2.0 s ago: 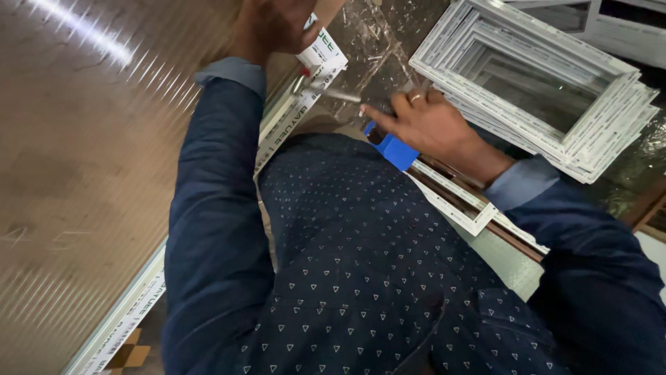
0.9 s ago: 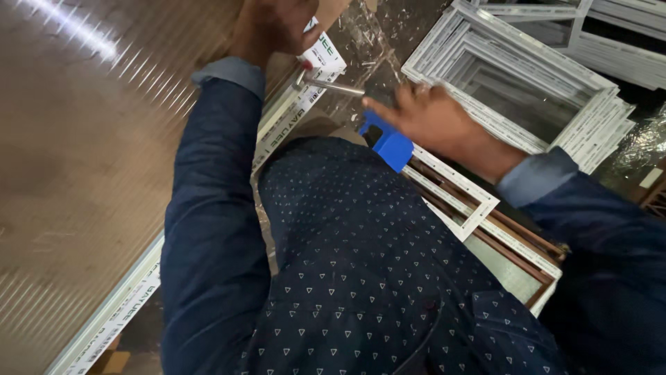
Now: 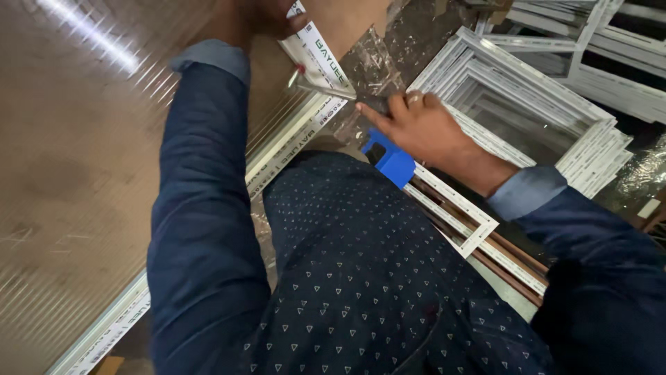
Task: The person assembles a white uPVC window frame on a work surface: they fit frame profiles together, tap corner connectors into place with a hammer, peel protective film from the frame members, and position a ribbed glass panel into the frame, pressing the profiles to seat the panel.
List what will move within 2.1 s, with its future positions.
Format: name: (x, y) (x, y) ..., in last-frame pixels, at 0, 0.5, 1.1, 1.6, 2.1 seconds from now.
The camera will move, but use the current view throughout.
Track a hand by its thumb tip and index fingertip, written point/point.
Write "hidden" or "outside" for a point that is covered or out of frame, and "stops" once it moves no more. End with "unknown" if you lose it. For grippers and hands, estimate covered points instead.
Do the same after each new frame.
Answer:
small hammer with red tip and black grip: (352, 98) (358, 113) (322, 14) (232, 112) (212, 98)
right hand: (397, 125)/(356, 112) (422, 125)/(375, 113) (378, 34)/(357, 11) (286, 79)/(243, 102) (257, 75)/(221, 92)

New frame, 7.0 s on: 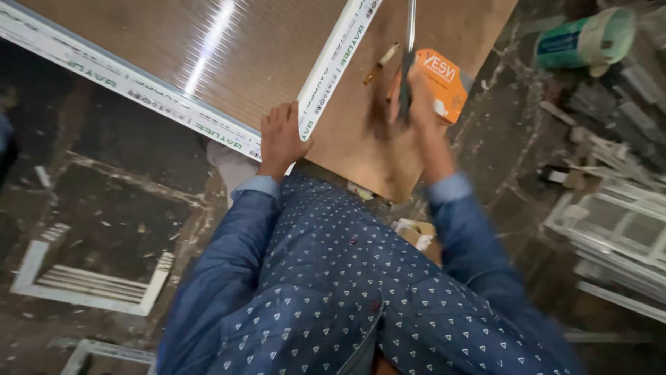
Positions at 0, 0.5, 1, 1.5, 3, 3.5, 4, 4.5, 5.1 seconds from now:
small hammer with red tip and black grip: (409, 50) (346, 145) (336, 126) (198, 15) outside outside stops
long white uPVC glazing bead: hidden hidden hidden hidden outside outside outside outside (75, 9)
left hand: (308, 139)/(295, 102) (187, 141)/(171, 132) (179, 261)/(165, 257) (43, 256)/(37, 253) outside outside outside outside outside
right hand: (414, 64)/(395, 82) (353, 156)/(343, 164) (320, 150)/(320, 150) (183, 57)/(197, 43) outside outside outside (270, 118)/(284, 113) (246, 102)/(258, 92)

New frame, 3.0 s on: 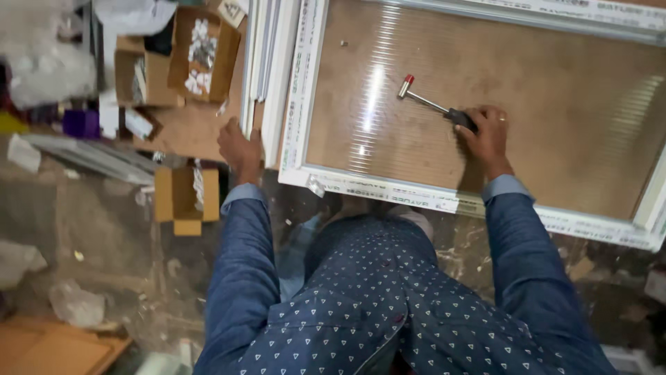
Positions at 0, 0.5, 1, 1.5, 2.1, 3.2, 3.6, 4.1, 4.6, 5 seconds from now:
long white uPVC glazing bead: (250, 52) (255, 42) (393, 51) (472, 164) (467, 174) (503, 177) (486, 180) (495, 172) (497, 178) (499, 183)
left hand: (256, 129)/(233, 117) (254, 121)/(253, 122) (424, 153)/(408, 140) (435, 155)/(434, 134) (418, 179)/(406, 165) (404, 172)/(391, 157) (378, 176)/(371, 161) (404, 164)/(388, 155) (407, 171)/(394, 154) (431, 193)/(404, 152)
right hand: (455, 125)/(464, 107) (370, 146)/(366, 144) (410, 118)/(410, 109) (645, 205)/(654, 195) (611, 196)/(618, 184) (606, 196)/(630, 183) (600, 204)/(630, 194) (596, 202)/(628, 196) (599, 204)/(632, 202) (589, 219)/(628, 191)

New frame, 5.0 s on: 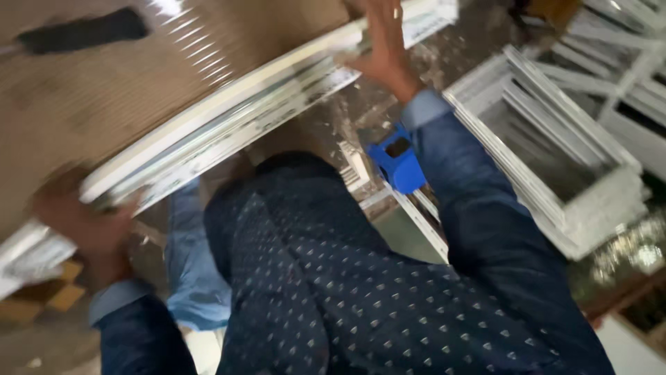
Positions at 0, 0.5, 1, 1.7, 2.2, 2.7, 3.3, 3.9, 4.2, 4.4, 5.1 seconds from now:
small hammer with red tip and black grip: (19, 45) (43, 8) outside (217, 97) (404, 19) (471, 6) outside (485, 2) outside outside outside
long white uPVC glazing bead: (219, 105) (188, 97) (138, 86) (160, 105) (168, 87) (184, 76) (184, 70) (187, 51) (201, 66) (197, 69) (202, 71)
left hand: (156, 191)/(72, 173) (159, 169)/(101, 150) (155, 126)/(70, 106) (84, 68)/(94, 41) (316, 81)/(282, 26) (322, 54)/(281, 18) (351, 35)/outside (353, 11)/outside (363, 18)/outside (362, 20)/outside (369, 16)/outside
right hand: (336, 70)/(350, 6) (307, 89)/(301, 29) outside (251, 141)/(230, 147) (400, 69)/(406, 55) (472, 40)/(472, 37) (501, 23)/outside (498, 38)/(502, 10) (501, 13)/outside (496, 10)/outside (503, 1)/outside

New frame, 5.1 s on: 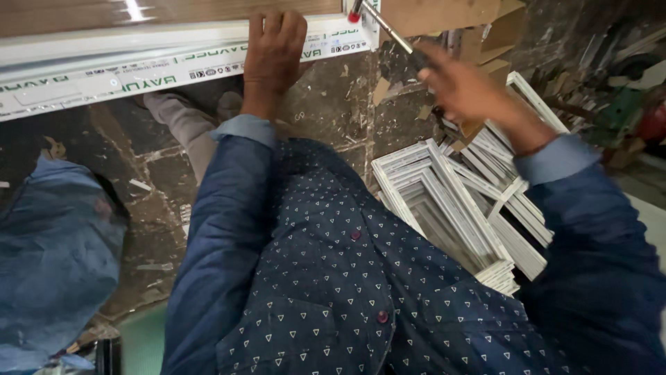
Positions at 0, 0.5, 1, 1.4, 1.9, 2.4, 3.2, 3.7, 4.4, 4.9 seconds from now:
small hammer with red tip and black grip: (407, 48) (406, 46) (403, 44) (395, 46) (387, 43) (368, 40) (359, 28) (347, 44) (296, 77) (264, 85)
long white uPVC glazing bead: (114, 41) (111, 42) (108, 43) (100, 45) (94, 38) (100, 42) (98, 39) (74, 40) outside outside
left hand: (313, 58)/(296, 22) (314, 57)/(299, 20) (311, 54)/(300, 22) (312, 55)/(301, 23) (294, 57)/(258, 18) (295, 55)/(263, 19) (299, 51)/(268, 18) (295, 67)/(263, 14) (197, 48)/(217, 56) (165, 67)/(186, 81)
right hand: (420, 79)/(414, 46) (428, 67)/(425, 37) (423, 64)/(423, 27) (412, 78)/(409, 43) (398, 76)/(404, 61) (384, 69)/(391, 55) (373, 69)/(383, 55) (369, 80)/(357, 76) (326, 110)/(315, 94) (295, 110)/(289, 99)

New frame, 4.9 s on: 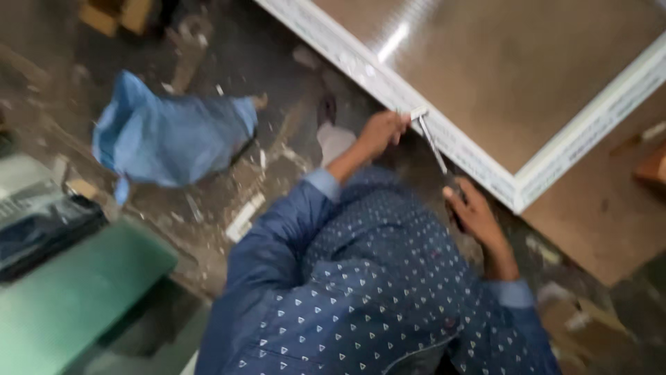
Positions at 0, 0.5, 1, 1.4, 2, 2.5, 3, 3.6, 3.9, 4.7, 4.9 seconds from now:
small hammer with red tip and black grip: (442, 167) (476, 159) (474, 162) (342, 49) outside outside outside outside outside outside outside
left hand: (408, 115)/(405, 129) (432, 97)/(430, 87) (388, 99)/(387, 44) (310, 35)/outside (310, 34)/(313, 6) (315, 38)/(317, 5) (309, 31)/(312, 6) (316, 38)/(317, 14) (315, 43)/(316, 15) (307, 29)/outside (304, 25)/outside
right hand: (446, 193)/(445, 187) (472, 188)/(471, 183) (466, 181)/(463, 181) (345, 81)/(350, 79) outside outside outside outside outside outside outside

